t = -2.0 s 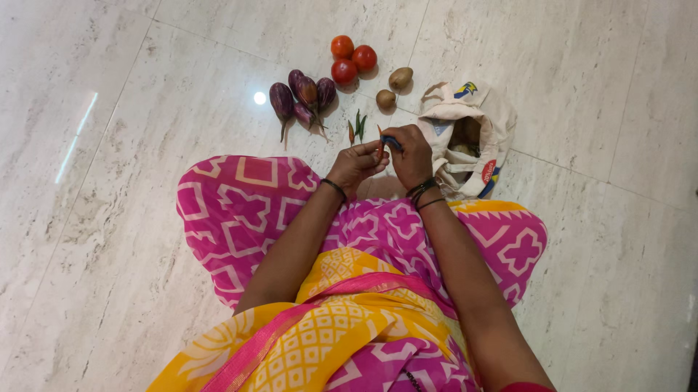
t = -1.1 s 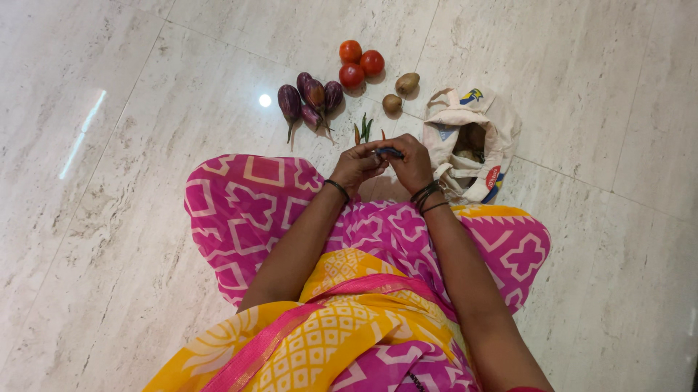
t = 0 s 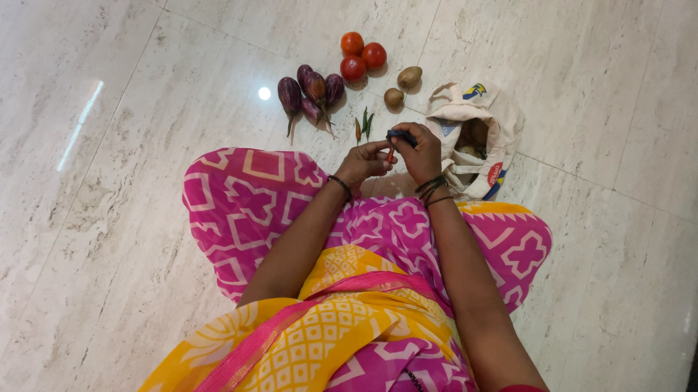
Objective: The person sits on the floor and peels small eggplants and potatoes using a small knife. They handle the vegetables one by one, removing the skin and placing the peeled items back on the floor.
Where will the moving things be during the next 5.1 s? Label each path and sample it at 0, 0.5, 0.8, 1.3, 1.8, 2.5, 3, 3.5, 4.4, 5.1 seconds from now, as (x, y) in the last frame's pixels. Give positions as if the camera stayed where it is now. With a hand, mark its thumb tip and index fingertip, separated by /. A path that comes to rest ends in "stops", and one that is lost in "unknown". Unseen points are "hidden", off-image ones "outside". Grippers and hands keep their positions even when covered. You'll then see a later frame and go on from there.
long red chili: (390, 152) (386, 151) (382, 141) (383, 143) (383, 149) (386, 151) (385, 150) (387, 149) (388, 143) (360, 132)
small blue hand tool: (401, 136) (397, 138) (391, 148) (390, 149) (397, 141) (400, 138) (395, 141) (399, 136) (404, 134) (476, 143)
left hand: (386, 165)/(392, 145) (384, 163)/(389, 141) (381, 160)/(381, 132) (383, 161)/(384, 135) (384, 165)/(386, 138) (383, 166)/(393, 144) (382, 160)/(384, 145) (384, 157)/(387, 143) (384, 158)/(386, 143) (365, 147)/(361, 129)
right hand: (395, 139)/(397, 129) (392, 142)/(393, 131) (385, 154)/(382, 143) (384, 153)/(384, 143) (390, 145)/(390, 136) (394, 141)/(395, 132) (392, 145)/(389, 136) (395, 140)/(395, 130) (398, 136)/(400, 128) (471, 147)/(470, 141)

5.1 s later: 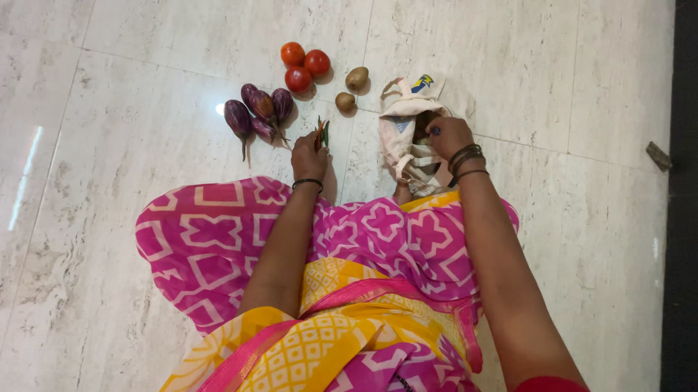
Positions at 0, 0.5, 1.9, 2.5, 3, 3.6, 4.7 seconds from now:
small blue hand tool: (435, 131) (447, 124) hidden hidden hidden (347, 132) hidden
small purple striped eggplant: hidden hidden hidden hidden (428, 113) (331, 153) (334, 157)
white printed cloth bag: (425, 133) (425, 135) (444, 128) (441, 126) (432, 122) (426, 126) (426, 126)
left hand: (325, 151)/(318, 134) (387, 163)/(387, 147) (403, 158)/(402, 128) (408, 147)/(419, 113) (377, 152)/(372, 131) (321, 143)/(328, 143) (318, 142)/(334, 156)
right hand: (431, 135)/(429, 130) (452, 131)/(451, 121) (452, 127)/(457, 121) (414, 130)/(417, 107) (419, 130)/(429, 97) (354, 142)/(349, 121) (341, 156)/(330, 140)

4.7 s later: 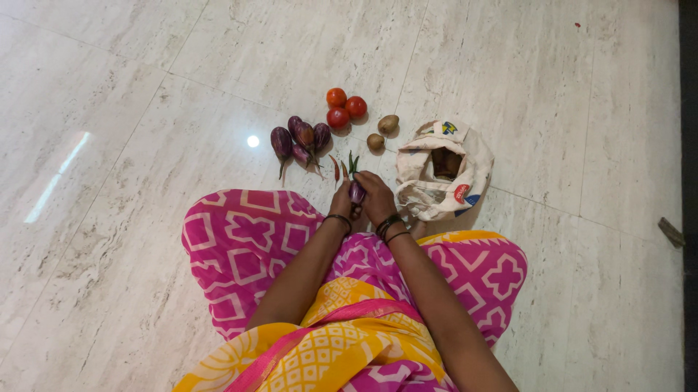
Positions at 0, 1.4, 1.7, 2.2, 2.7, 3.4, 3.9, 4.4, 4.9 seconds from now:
small blue hand tool: hidden (348, 183) (360, 180) (362, 175) (358, 178) (367, 171) (365, 178) (371, 176) (346, 185)
right hand: (364, 190)/(356, 175) (359, 191)/(350, 178) (369, 187)/(359, 173) (368, 183)/(362, 173) (369, 185)/(359, 168) (375, 180)/(370, 165) (372, 185)/(364, 171) (377, 181)/(373, 170) (358, 190)/(349, 176)

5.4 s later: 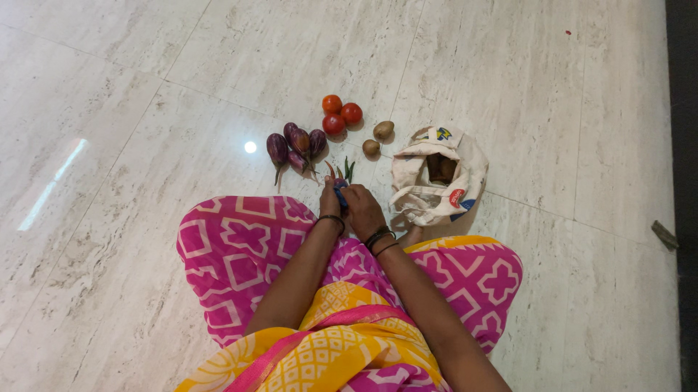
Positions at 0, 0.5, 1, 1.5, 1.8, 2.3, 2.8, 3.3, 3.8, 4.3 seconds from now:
small blue hand tool: (341, 196) (347, 189) (343, 196) (347, 195) (365, 189) (364, 191) (358, 189) (353, 191) stops
small purple striped eggplant: (341, 188) (347, 194) (342, 190) (345, 192) (354, 201) (356, 204) (351, 201) (349, 199) stops
left hand: (328, 175)/(343, 181) (333, 176)/(348, 185) (330, 178)/(346, 188) (334, 179)/(349, 189) (346, 184)/(353, 201) (350, 187)/(356, 205) (344, 181)/(354, 197) (342, 182)/(351, 184) stops
right hand: (352, 201)/(345, 188) (357, 199)/(348, 184) (353, 206)/(344, 192) (357, 205)/(352, 190) (368, 194)/(364, 187) (370, 196)/(366, 186) (367, 194)/(359, 183) (361, 195)/(355, 185) stops

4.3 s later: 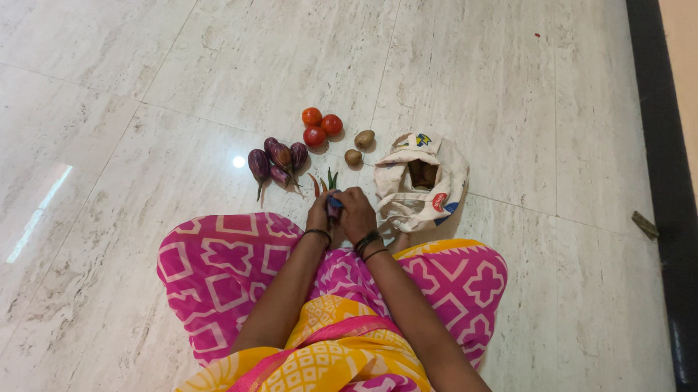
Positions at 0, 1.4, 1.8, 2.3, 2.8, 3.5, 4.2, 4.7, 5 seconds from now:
small blue hand tool: (335, 203) (329, 212) (325, 211) (328, 207) (347, 199) (260, 364) (329, 213) (326, 209) (344, 196)
right hand: (346, 205)/(337, 196) (340, 213)/(330, 206) (335, 214)/(325, 206) (340, 213)/(327, 204) (356, 201)/(347, 191) (282, 330)/(246, 344) (335, 212)/(328, 202) (335, 210)/(326, 201) (355, 200)/(344, 190)

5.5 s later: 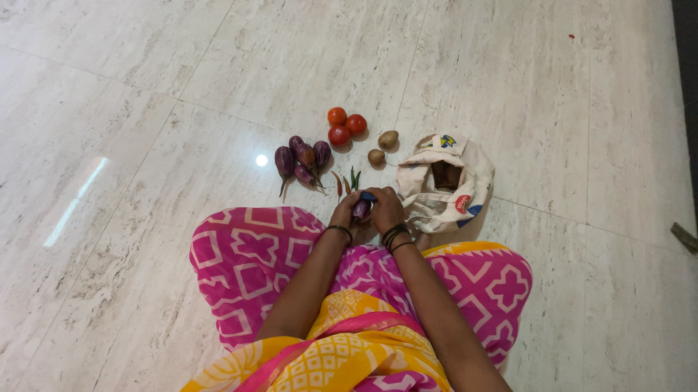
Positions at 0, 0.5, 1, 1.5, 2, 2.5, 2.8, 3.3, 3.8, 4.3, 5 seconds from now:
small blue hand tool: (368, 196) (371, 197) (375, 195) (375, 194) (364, 198) (358, 201) (352, 207) (352, 204) (355, 209) (364, 204) (352, 217)
right hand: (376, 201)/(366, 190) (376, 198)/(368, 190) (380, 201)/(371, 190) (378, 200)/(373, 189) (371, 202)/(365, 192) (367, 205)/(358, 196) (363, 208)/(352, 200) (363, 208)/(354, 198) (365, 209)/(356, 199) (375, 207)/(366, 196) (364, 218)/(354, 209)

